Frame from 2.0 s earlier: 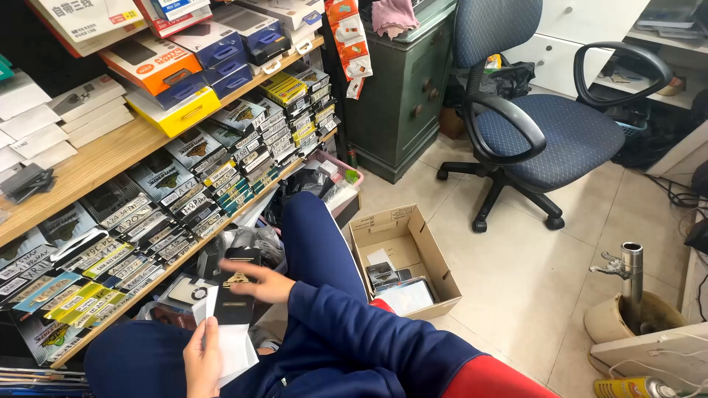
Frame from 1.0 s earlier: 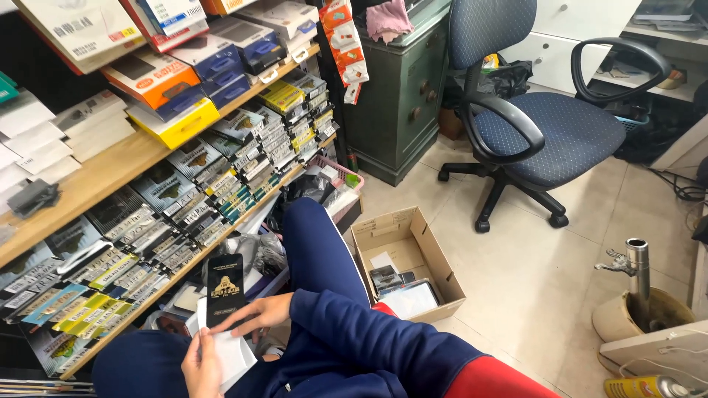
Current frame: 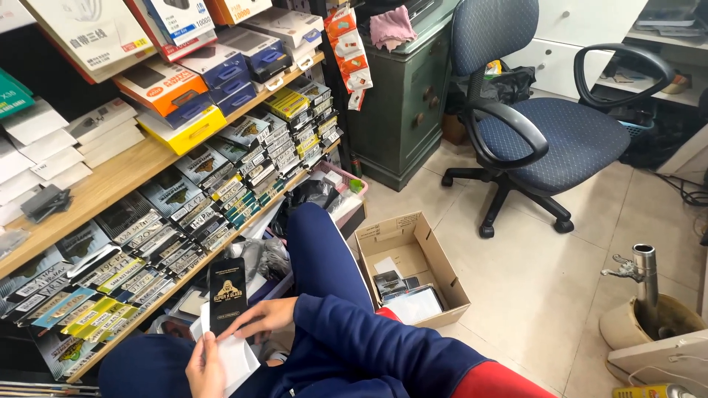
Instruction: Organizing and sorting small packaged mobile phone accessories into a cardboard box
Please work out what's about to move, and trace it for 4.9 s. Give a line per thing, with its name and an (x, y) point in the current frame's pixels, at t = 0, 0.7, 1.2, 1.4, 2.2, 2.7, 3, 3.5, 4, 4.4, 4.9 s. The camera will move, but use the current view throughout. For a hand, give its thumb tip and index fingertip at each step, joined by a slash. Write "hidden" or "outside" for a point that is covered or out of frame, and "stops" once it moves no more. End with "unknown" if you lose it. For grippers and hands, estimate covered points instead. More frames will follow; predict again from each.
left hand: (209, 333)/(213, 333) (203, 334)/(207, 333) (207, 331)/(214, 327) (210, 332)/(219, 329) (216, 329)/(226, 328) (214, 329)/(219, 328) (214, 328)/(225, 326) (209, 329)/(219, 323) (203, 331)/(211, 327) (210, 328)/(217, 324) (201, 331)/(214, 330)
right hand: (236, 335)/(220, 338) (235, 325)/(227, 331) (235, 332)/(212, 325) (236, 328)/(219, 328) (236, 302)/(220, 286) (236, 329)/(215, 326) (240, 285)/(233, 257) (234, 315)/(225, 324) (236, 329)/(219, 330) (237, 284)/(227, 268) (237, 324)/(232, 331)

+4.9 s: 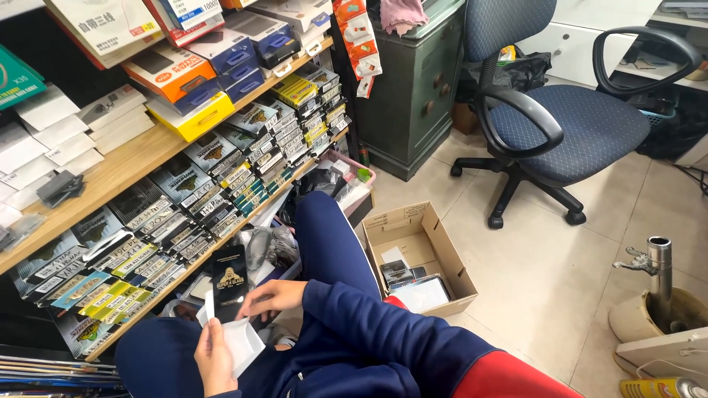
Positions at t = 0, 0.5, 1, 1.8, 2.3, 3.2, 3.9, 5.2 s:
black screen protector with gold logo: (230, 281) (255, 285) (250, 280) (241, 280) (243, 282) (232, 283) (246, 280) (249, 282)
stack of white paper sleeves: (236, 341) (250, 344) (246, 342) (242, 340) (243, 341) (238, 339) (244, 338) (246, 340)
left hand: (212, 319)/(225, 318) (231, 316)/(243, 314) (226, 315)/(234, 312) (219, 316)/(230, 313) (222, 317)/(228, 314) (216, 319)/(222, 316) (224, 315)/(234, 311) (226, 315)/(238, 311)
right hand: (247, 313)/(242, 320) (251, 271)/(251, 239) (247, 306)/(229, 299) (249, 320)/(233, 321) (252, 269)/(243, 258) (246, 284)/(236, 276) (245, 309)/(228, 300) (248, 300)/(230, 286)

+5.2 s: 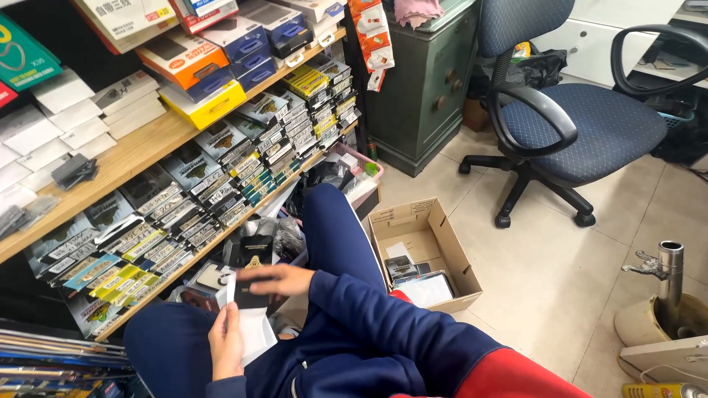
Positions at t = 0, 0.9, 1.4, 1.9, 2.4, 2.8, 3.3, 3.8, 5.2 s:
black screen protector with gold logo: (254, 272) (260, 283) (276, 232) (262, 253) (262, 261) (256, 272) hidden hidden hidden
stack of white paper sleeves: (250, 328) (267, 326) (258, 317) (255, 321) (256, 321) (257, 322) (254, 317) (258, 311) (268, 301)
single white paper sleeve: hidden (275, 329) (270, 316) (266, 317) (267, 315) (264, 308) (273, 273) (432, 232) hidden
left hand: (232, 304)/(243, 300) (252, 290)/(262, 292) (257, 295)/(264, 296) (251, 292)/(258, 289) (249, 297)/(262, 293) (250, 293)/(257, 291) (238, 295)/(255, 292) (253, 298)/(266, 293) (263, 296)/(242, 279)
right hand: (253, 289)/(236, 275) (250, 278)/(252, 280) (284, 231)/(283, 228) (263, 248)/(263, 246) (265, 260)/(265, 228) (265, 273)/(260, 262) (273, 245)/(272, 234) (452, 225)/(456, 222) (275, 266)/(271, 257)

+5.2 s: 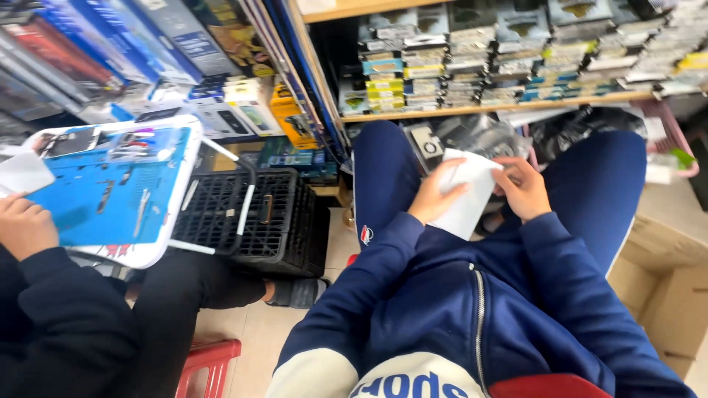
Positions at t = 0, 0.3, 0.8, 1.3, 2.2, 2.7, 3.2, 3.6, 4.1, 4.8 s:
stack of white paper sleeves: (465, 193) (463, 188) (465, 197) (473, 195) (456, 200) (451, 194) (453, 194) (454, 198) (453, 197) (448, 192)
black screen protector with gold logo: hidden hidden hidden (514, 159) (502, 160) (492, 152) (490, 156) (493, 162) (491, 162) (486, 152)
left hand: (470, 186)/(464, 159) (467, 177)/(465, 181) (470, 188)/(471, 191) (471, 187)/(471, 195) (470, 179)/(468, 183) (461, 172)/(461, 180) (461, 173)/(460, 184) (466, 177)/(466, 184) (463, 177)/(464, 183) (455, 172)/(458, 175)
right hand: (494, 171)/(497, 161) (499, 164)/(499, 157) (493, 170)/(491, 170) (521, 152)/(522, 150) (519, 150)/(517, 154) (466, 183)/(458, 165) (488, 165)/(488, 146) (510, 154)/(527, 129) (511, 156)/(526, 134) (468, 179)/(461, 160)

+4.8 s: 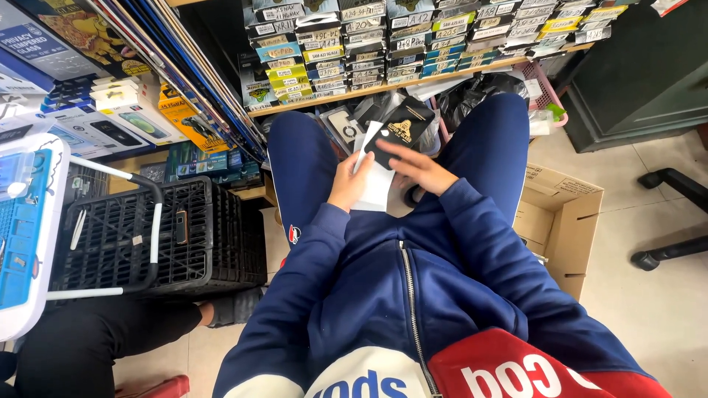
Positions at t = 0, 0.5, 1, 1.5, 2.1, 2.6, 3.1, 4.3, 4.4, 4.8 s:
right hand: (388, 161)/(378, 142) (391, 153)/(385, 132) (400, 146)/(395, 126) (413, 134)/(410, 119) (395, 147)/(389, 130) (386, 168)/(378, 152) (385, 167)/(376, 152) (388, 168)/(377, 152) (390, 165)/(379, 162) (406, 140)/(405, 120)

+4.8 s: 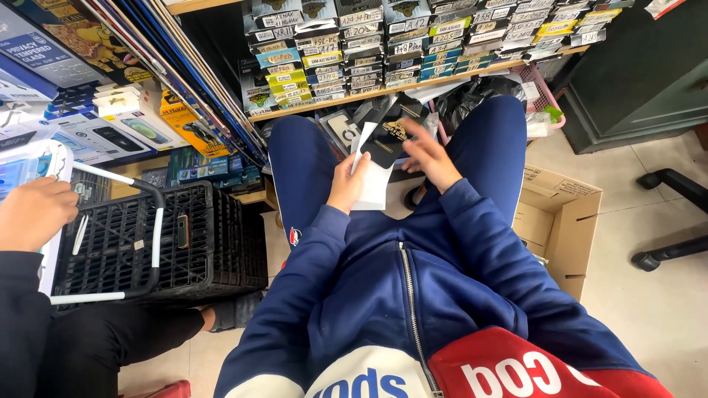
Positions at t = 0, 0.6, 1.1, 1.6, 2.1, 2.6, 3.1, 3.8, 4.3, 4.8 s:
right hand: (405, 143)/(404, 123) (423, 130)/(434, 107) (407, 142)/(406, 121) (394, 154)/(389, 139) (383, 174)/(374, 154) (384, 167)/(374, 150) (394, 151)/(390, 128) (420, 132)/(428, 108) (391, 163)/(379, 162) (393, 153)/(389, 133)

